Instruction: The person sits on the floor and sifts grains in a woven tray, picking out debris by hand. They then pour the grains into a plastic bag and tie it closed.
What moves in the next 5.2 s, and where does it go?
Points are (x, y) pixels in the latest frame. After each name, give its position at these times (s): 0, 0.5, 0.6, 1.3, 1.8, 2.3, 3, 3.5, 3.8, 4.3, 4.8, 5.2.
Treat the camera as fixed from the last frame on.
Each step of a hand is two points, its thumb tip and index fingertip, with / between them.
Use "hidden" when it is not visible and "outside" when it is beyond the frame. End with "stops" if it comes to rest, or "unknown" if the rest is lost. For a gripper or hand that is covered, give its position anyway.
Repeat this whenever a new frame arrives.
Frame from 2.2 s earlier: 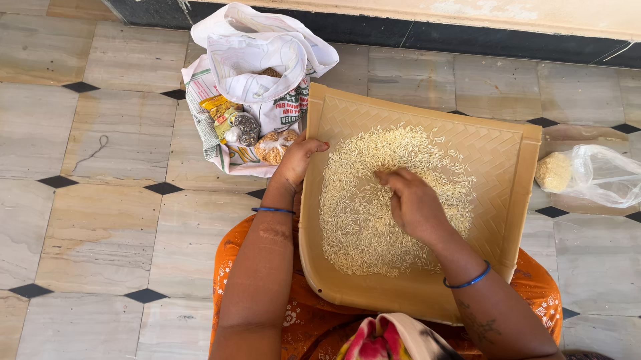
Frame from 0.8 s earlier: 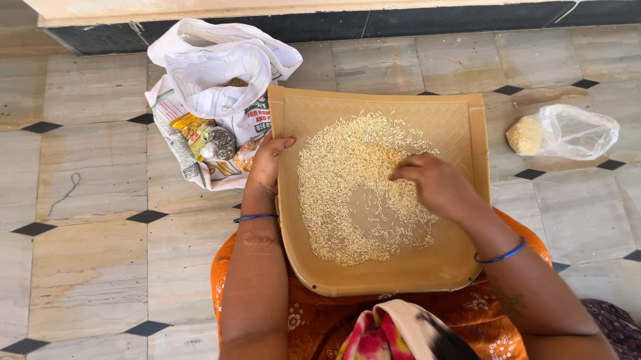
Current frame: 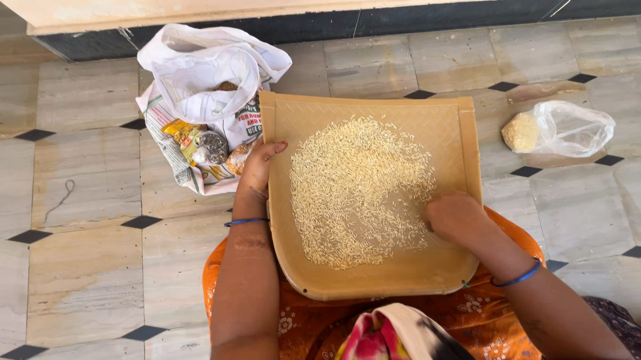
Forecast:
tan woven winnowing tray: (371, 196) (372, 193) (373, 194) (370, 188) (374, 186) (377, 185) (375, 185) (379, 183) (374, 187) stops
pile of pale grains: (359, 190) (358, 187) (358, 188) (356, 177) (353, 172) (352, 170) (357, 167) (354, 162) (350, 165) (349, 167) (349, 188) (349, 188)
right hand: (433, 222)/(431, 227) (424, 243)/(420, 247) (409, 228)/(389, 223) (417, 203)/(390, 190) (383, 205)/(355, 192) (365, 223)/(334, 217) (347, 255)/(321, 251) (388, 171)/(362, 148) (406, 160)/(379, 135) (353, 170)/(358, 146) (385, 166)/(379, 160) (391, 140)/(381, 133)

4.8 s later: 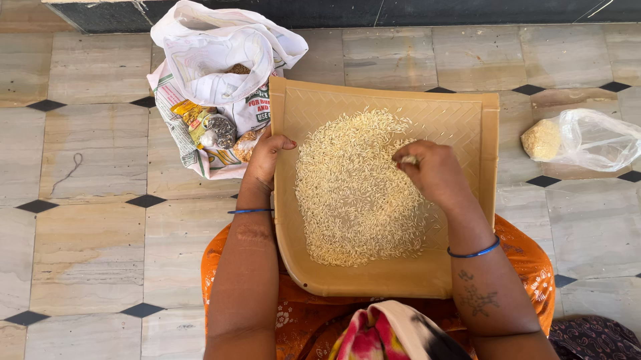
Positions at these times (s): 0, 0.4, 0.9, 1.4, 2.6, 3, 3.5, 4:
right hand: (400, 168)/(394, 162) (409, 143)/(399, 135) (413, 132)/(401, 134) (425, 121)/(396, 129) (340, 184)/(326, 200) (386, 151)/(343, 169) (406, 143)/(400, 153) (394, 151)/(368, 158)

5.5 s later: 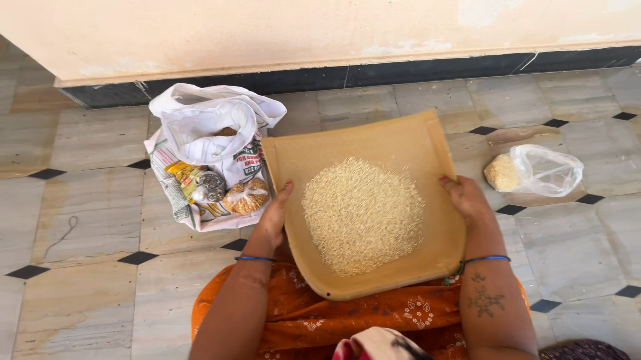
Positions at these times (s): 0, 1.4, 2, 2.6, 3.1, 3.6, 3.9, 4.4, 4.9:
tan woven winnowing tray: (368, 207) (351, 189) (357, 165) (365, 176) (362, 189) (364, 183) (379, 149) (361, 173) (377, 149)
pile of pale grains: (362, 215) (344, 203) (362, 170) (365, 177) (364, 203) (363, 187) (374, 148) (356, 184) (373, 156)
left hand: (291, 183)/(301, 185) (268, 153)/(291, 157) (272, 164)/(289, 165) (278, 162)/(296, 165) (281, 167)/(302, 172) (281, 160)/(298, 161) (272, 156)/(287, 149) (276, 157)/(296, 162) (276, 166)/(290, 160)
right hand: (442, 178)/(442, 180) (435, 173)/(425, 184) (446, 161)/(435, 164) (450, 160)/(434, 166) (442, 167)/(431, 175) (442, 157)/(431, 165) (486, 155)/(463, 148) (441, 158)/(433, 166) (478, 157)/(460, 160)

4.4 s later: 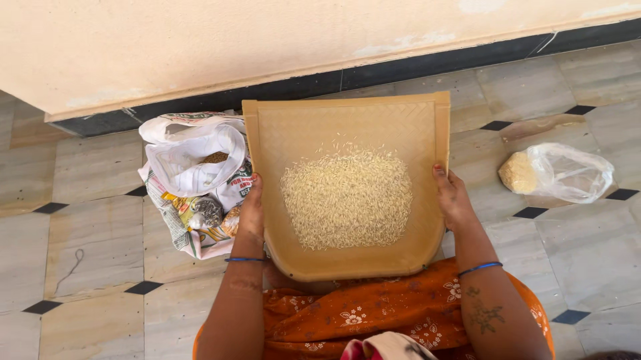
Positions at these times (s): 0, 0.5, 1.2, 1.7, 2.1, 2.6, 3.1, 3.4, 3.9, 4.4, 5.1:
tan woven winnowing tray: (351, 186) (364, 164) (359, 194) (367, 176) (374, 171) (374, 158) (370, 186) (366, 219) (356, 275) (364, 268) (259, 211)
clear plastic bag of grains: (556, 172) (556, 172) (556, 172) (556, 172) (556, 172) (556, 172) (556, 172) (556, 172) (556, 172) (543, 168) (489, 141)
pile of pale grains: (347, 198) (360, 172) (355, 198) (361, 186) (368, 187) (370, 178) (378, 211) (382, 248) (369, 299) (375, 299) (297, 247)
left hand: (259, 178)/(282, 178) (255, 192)/(273, 181) (271, 180)/(284, 185) outside/(441, 325) outside/(561, 315) (327, 216)/(250, 228) (254, 199)/(272, 183) (230, 199)/(268, 179) (241, 203)/(267, 201) (257, 200)/(275, 200) (123, 185)/(162, 177)
right hand: (436, 166)/(429, 172) (474, 166)/(456, 167) (446, 169)/(431, 178) (461, 168)/(440, 177) (468, 173)/(444, 180) (465, 176)/(443, 175) (466, 180)/(450, 178) (478, 181)/(458, 186) (492, 165)/(498, 170) (495, 172)/(505, 171) (437, 120)/(435, 116)

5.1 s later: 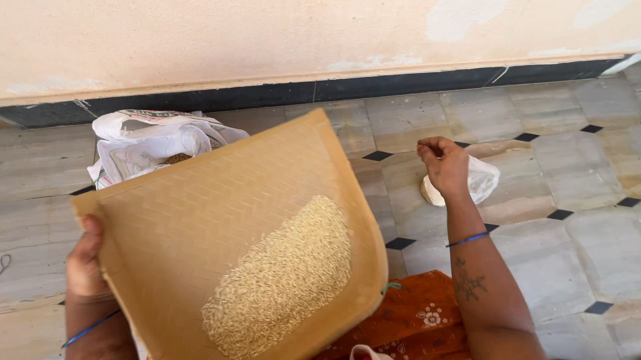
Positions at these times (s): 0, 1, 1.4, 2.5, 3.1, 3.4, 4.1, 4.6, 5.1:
tan woven winnowing tray: (240, 240) (122, 163) (113, 159) (132, 160) (128, 159) (125, 160) (151, 165) (258, 210) (341, 310)
clear plastic bag of grains: (473, 180) (473, 180) (473, 180) (473, 180) (473, 180) (473, 180) (473, 180) (464, 157) (413, 171)
pile of pale grains: (280, 278) (204, 193) (201, 188) (223, 188) (226, 182) (223, 184) (236, 193) (310, 262) (354, 319)
left hand: (86, 218)/(131, 204) outside/(0, 227) outside outside/(24, 225) (10, 249)/(41, 220) (13, 253)/(42, 221) (25, 250)/(54, 219) (104, 224)/(138, 206) (235, 230)/(252, 226)
right hand: (423, 149)/(422, 145) (359, 100)/(364, 99) (315, 95)/(317, 90) (312, 103)/(314, 103) (341, 162)/(337, 161) (335, 207)/(337, 205) (417, 154)/(422, 151) (444, 164)/(462, 151) (428, 148)/(424, 147)

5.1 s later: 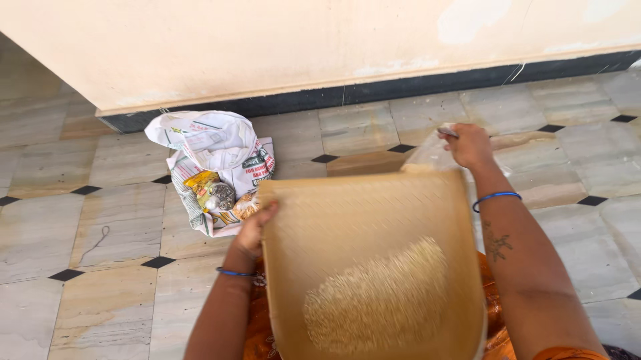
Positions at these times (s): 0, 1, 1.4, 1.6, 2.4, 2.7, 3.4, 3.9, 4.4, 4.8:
tan woven winnowing tray: (373, 268) (378, 253) stops
clear plastic bag of grains: (433, 155) (336, 168) (323, 158) (320, 157) (323, 145) (319, 149) (311, 142) (310, 152) (309, 147) (312, 146)
left hand: (274, 205)/(287, 204) (322, 171)/(316, 168) (297, 153)/(295, 146) (291, 151)/(291, 142) (302, 132)/(281, 117) (302, 143)/(304, 140) (281, 140)/(277, 135) (299, 159)/(299, 153) (304, 169)/(302, 140) (282, 136)/(282, 140)
right hand: (446, 135)/(442, 135) (345, 178)/(336, 169) (349, 156)/(348, 149) (352, 148)/(351, 140) (340, 124)/(332, 121) (324, 142)/(334, 111) (342, 129)/(340, 125) (327, 135)/(321, 131) (321, 165)/(317, 138) (380, 162)/(389, 155)

